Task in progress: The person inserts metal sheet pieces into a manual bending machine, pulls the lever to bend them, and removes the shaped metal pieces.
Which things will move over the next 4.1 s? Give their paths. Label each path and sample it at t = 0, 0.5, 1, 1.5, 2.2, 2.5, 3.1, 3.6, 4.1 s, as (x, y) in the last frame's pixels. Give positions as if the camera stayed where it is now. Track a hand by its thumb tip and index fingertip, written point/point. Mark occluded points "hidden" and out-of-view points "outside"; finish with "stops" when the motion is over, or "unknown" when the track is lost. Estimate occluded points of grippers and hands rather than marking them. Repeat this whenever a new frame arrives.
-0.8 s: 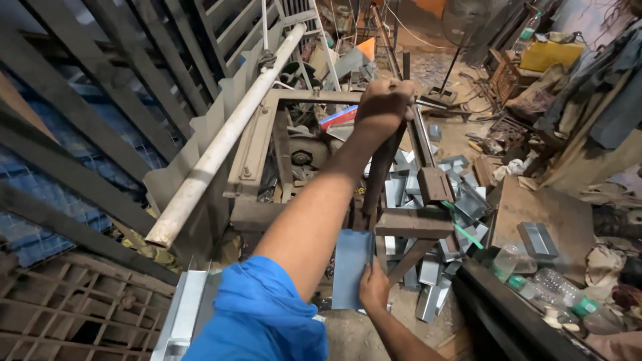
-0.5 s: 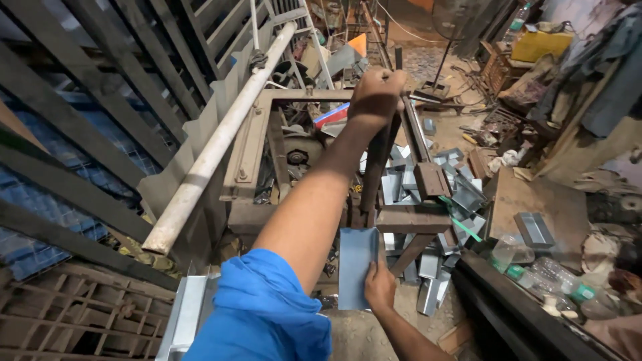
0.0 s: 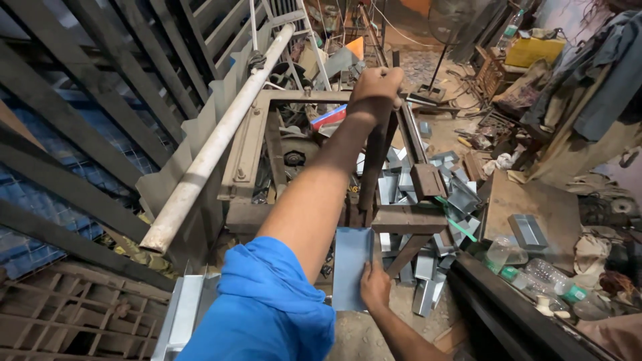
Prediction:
dark steel pipe lever: (376, 150) (375, 151) (375, 171) (383, 175) (386, 270) (378, 263) (376, 172) (372, 140) (370, 137)
blue-grey flanged metal sheet: (351, 268) (349, 268) (350, 269) (354, 286) (354, 286) (354, 286) (358, 268) (361, 249) (365, 237)
left hand: (398, 71)/(399, 89) (398, 76)/(399, 94) (403, 105)/(403, 128) (410, 101)/(412, 111) (415, 299)/(413, 285) (326, 285)/(330, 259) (337, 262)/(348, 237) (350, 240)/(342, 233) (362, 234)/(351, 219)
right hand: (368, 262)/(369, 265) (367, 262)/(368, 257) (360, 264)/(366, 255) (438, 101)/(386, 115) (427, 299)/(381, 269) (363, 307)/(376, 276) (368, 151)/(371, 162) (358, 83)/(365, 98) (357, 81)/(364, 96)

